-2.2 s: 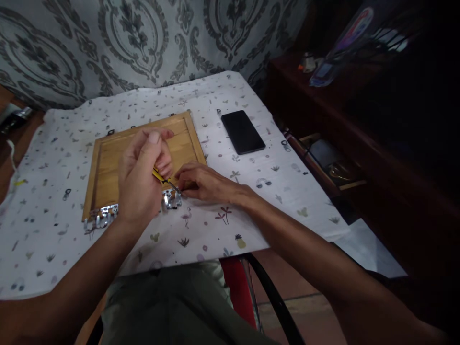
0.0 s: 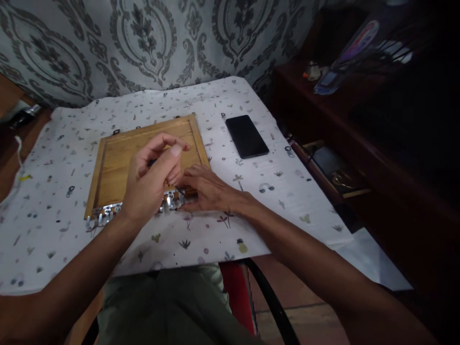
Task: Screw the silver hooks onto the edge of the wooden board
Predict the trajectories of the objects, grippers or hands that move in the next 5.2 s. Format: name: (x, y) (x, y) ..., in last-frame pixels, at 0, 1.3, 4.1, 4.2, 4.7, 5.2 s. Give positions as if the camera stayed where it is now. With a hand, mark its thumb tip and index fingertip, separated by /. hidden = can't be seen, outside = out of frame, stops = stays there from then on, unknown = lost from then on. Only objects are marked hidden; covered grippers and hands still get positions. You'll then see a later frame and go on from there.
yellow and black screwdriver: (170, 180) (171, 181) (170, 174) (169, 175) (176, 179) (184, 185)
left hand: (187, 143)/(183, 154) (167, 128)/(172, 152) (175, 127)/(188, 150) (165, 126)/(182, 147) (192, 129)/(194, 160) (197, 140)/(195, 164)

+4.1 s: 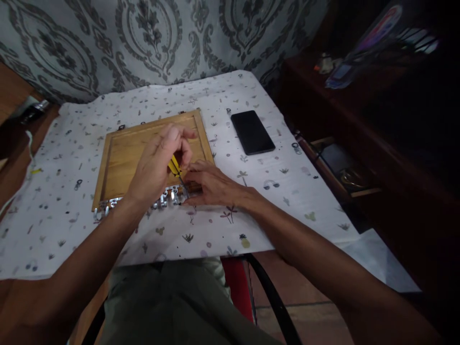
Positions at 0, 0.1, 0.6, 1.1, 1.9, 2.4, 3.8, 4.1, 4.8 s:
yellow and black screwdriver: (175, 168) (174, 168) (181, 172) (189, 177) (178, 171) (180, 173) hidden (189, 167) (186, 163)
left hand: (180, 120)/(193, 144) (171, 119)/(187, 140) (198, 122)/(199, 154) (203, 133)/(200, 157) (187, 126)/(187, 150) (179, 124)/(186, 152) (218, 141)/(211, 164) (211, 151)/(203, 167) (216, 138)/(209, 166)

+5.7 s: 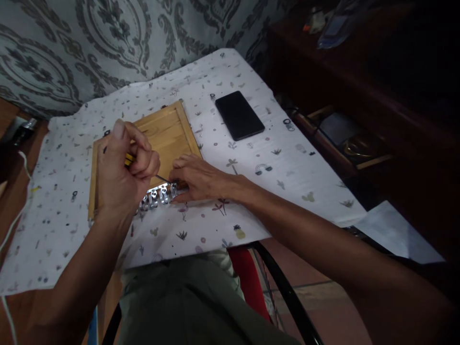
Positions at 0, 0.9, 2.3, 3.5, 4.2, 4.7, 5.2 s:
yellow and black screwdriver: (138, 164) (140, 168) (139, 173) (138, 173) (128, 167) (144, 185) (151, 180)
left hand: (129, 114)/(146, 154) (130, 119)/(148, 154) (126, 123)/(145, 157) (114, 122)/(141, 156) (144, 133)/(160, 163) (121, 125)/(145, 153) (121, 119)/(145, 150)
right hand: (170, 205)/(178, 189) (169, 205)/(174, 188) (170, 205)/(175, 189) (169, 205)/(174, 188) (158, 191)/(164, 189) (159, 184)/(164, 184) (176, 174)/(161, 169)

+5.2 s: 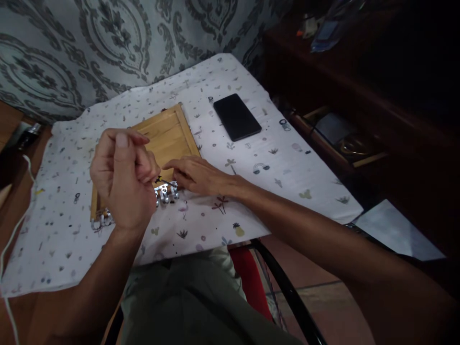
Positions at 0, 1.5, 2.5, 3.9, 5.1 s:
yellow and black screwdriver: (152, 177) (148, 168) (148, 165) (145, 167) (121, 173)
left hand: (124, 121)/(147, 149) (140, 118)/(153, 138) (132, 122)/(159, 161) (129, 114)/(149, 138) (38, 128)/(83, 142)

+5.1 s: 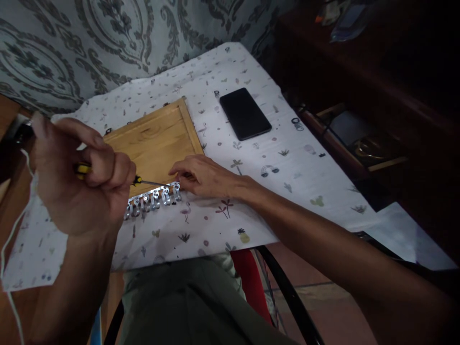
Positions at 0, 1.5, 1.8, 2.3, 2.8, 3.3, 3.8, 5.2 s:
yellow and black screwdriver: (119, 176) (137, 180) (144, 178) (136, 178) (152, 167) (151, 164) (97, 169) (128, 170)
left hand: (24, 125)/(73, 145) (97, 113)/(138, 159) (135, 129)/(154, 150) (92, 109)/(145, 143) (126, 117)/(160, 158) (113, 108)/(158, 163) outside/(30, 160) (116, 120)/(131, 154)

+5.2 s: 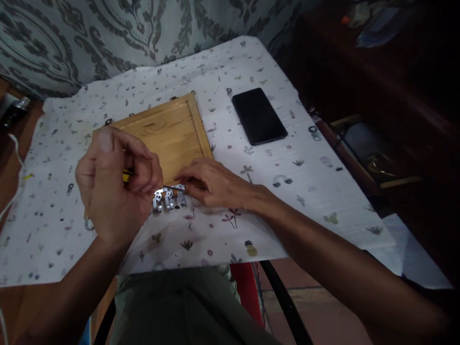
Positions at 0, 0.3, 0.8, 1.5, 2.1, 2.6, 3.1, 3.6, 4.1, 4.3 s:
yellow and black screwdriver: (137, 179) (139, 180) (143, 179) (151, 179) (147, 179) (143, 179) (152, 181) (155, 186) (152, 180) (153, 180)
left hand: (125, 117)/(141, 159) (127, 120)/(154, 160) (176, 151)/(188, 146) (131, 125)/(174, 156) (162, 157)/(198, 191) (171, 135)/(202, 172) (126, 125)/(188, 161) (172, 157)/(224, 140) (108, 101)/(175, 132) (96, 109)/(163, 135)
right hand: (189, 185)/(174, 182) (190, 184)/(174, 181) (188, 185)/(183, 191) (187, 185)/(175, 183) (188, 184)/(187, 191) (188, 185)/(183, 191) (188, 185)/(176, 186) (189, 185)/(184, 192) (186, 185)/(177, 188) (186, 185)/(175, 186)

